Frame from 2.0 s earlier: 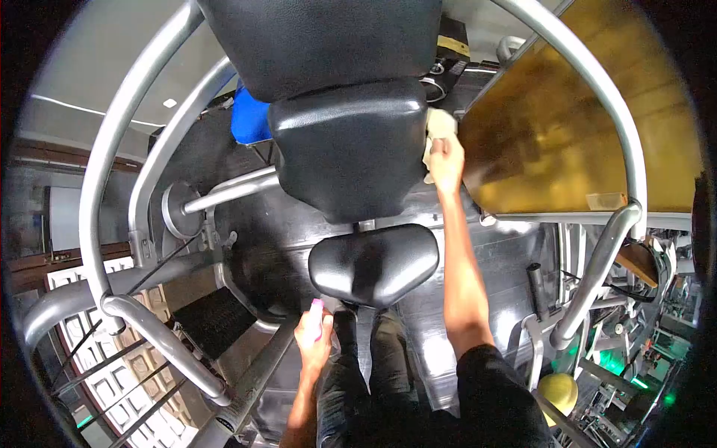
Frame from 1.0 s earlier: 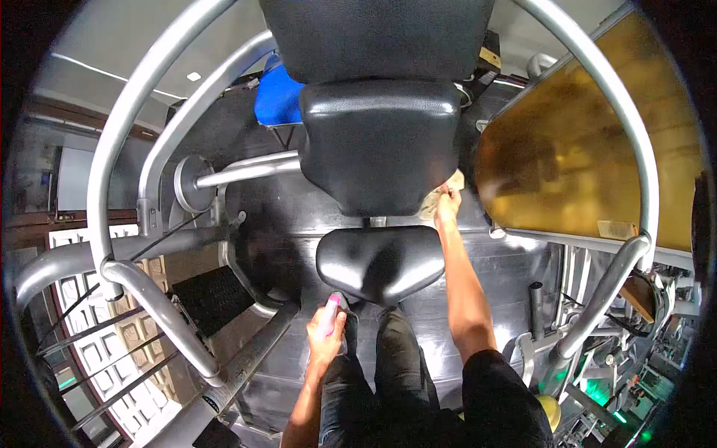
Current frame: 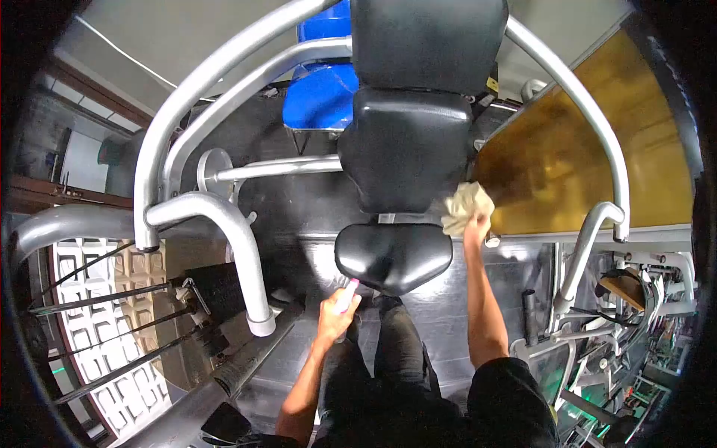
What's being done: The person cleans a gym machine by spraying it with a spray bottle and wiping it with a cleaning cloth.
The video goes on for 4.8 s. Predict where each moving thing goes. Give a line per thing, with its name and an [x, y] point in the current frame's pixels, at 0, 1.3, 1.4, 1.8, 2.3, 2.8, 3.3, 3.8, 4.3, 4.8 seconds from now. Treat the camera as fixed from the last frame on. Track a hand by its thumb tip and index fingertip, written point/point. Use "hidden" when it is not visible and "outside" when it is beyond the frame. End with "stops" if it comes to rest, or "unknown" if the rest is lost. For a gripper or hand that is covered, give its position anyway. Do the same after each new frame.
beige cleaning cloth: [467, 208] [457, 262] [448, 247] [358, 229] [398, 226] [372, 229] [440, 230] [350, 241] [441, 253] [374, 254]
spray bottle with pink nozzle: [346, 297] [366, 312] [356, 315] [334, 318] [333, 316] [334, 319] stops
left hand: [359, 297]/[351, 298] [376, 314]/[371, 310] [367, 316]/[360, 314] [345, 317]/[338, 319] [345, 315]/[338, 316] [347, 317]/[340, 320] [350, 311]/[343, 313] [348, 316]/[341, 318] stops
right hand: [471, 212]/[473, 207] [459, 264]/[457, 266] [443, 253]/[444, 253] [345, 236]/[340, 231] [398, 232]/[392, 225] [363, 234]/[361, 230] [439, 241]/[437, 232] [335, 256]/[333, 251] [431, 256]/[432, 245] [374, 275]/[365, 267]

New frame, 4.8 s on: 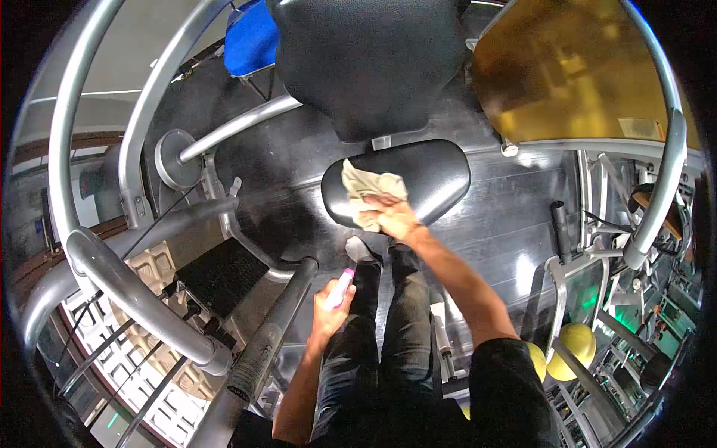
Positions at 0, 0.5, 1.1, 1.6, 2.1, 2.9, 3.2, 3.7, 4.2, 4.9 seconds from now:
beige cleaning cloth: [371, 193] [401, 187] [461, 178] [397, 205] [414, 219] [424, 241] [448, 226] [434, 234] [405, 243] [325, 225]
spray bottle with pink nozzle: [339, 289] [334, 286] [329, 289] [323, 289] [322, 287] [333, 286] [331, 286] [330, 294] [318, 298] [307, 308]
left hand: [353, 287]/[347, 289] [349, 283]/[343, 283] [344, 286]/[340, 288] [338, 286]/[334, 288] [337, 285]/[334, 288] [348, 284]/[346, 286] [347, 285]/[343, 288] [345, 291]/[343, 293] [334, 295]/[331, 298] [320, 303]/[319, 307]
right hand: [377, 218]/[363, 211] [382, 216]/[379, 203] [456, 197]/[452, 180] [407, 230]/[400, 220] [407, 239]/[394, 225] [416, 248]/[417, 239] [452, 220]/[449, 215] [435, 229]/[440, 224] [415, 237]/[414, 236] [334, 218]/[325, 215]

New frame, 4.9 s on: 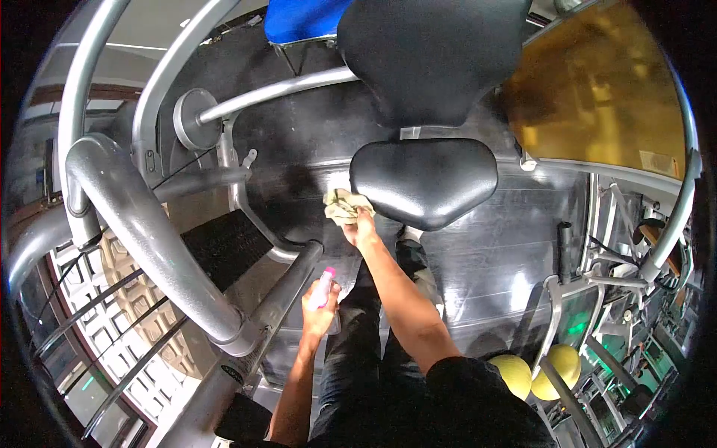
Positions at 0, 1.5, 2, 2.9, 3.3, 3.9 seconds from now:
beige cleaning cloth: [346, 206] [380, 155] [356, 192] [376, 145] [477, 149] [464, 139]
spray bottle with pink nozzle: [323, 289] [328, 276] [326, 285] [340, 280] [348, 276] [367, 261]
left hand: [337, 285]/[335, 290] [342, 269]/[341, 272] [338, 276]/[340, 281] [355, 272]/[355, 275] [363, 270]/[360, 274] [383, 256]/[380, 259]
right hand: [357, 200]/[348, 196] [357, 159]/[350, 150] [354, 221]/[358, 218] [381, 146]/[373, 138] [479, 146]/[481, 140] [465, 136]/[466, 129]

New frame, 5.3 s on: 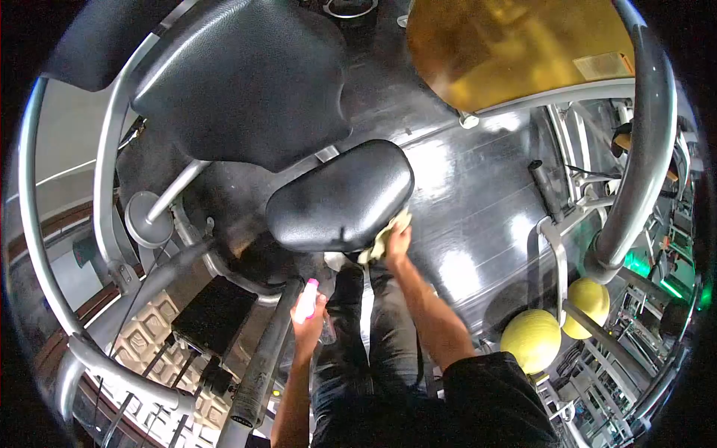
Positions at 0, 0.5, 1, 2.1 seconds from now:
beige cleaning cloth: [385, 236] [397, 221] [346, 255] [343, 237]
spray bottle with pink nozzle: [307, 301] [306, 312] [294, 322] [286, 335]
left hand: [324, 297]/[322, 298] [321, 307]/[321, 308] [308, 318]/[307, 319] [297, 330]/[296, 330]
right hand: [395, 222]/[396, 221] [393, 217]/[409, 212] [374, 240]/[374, 243] [352, 246]/[351, 232]

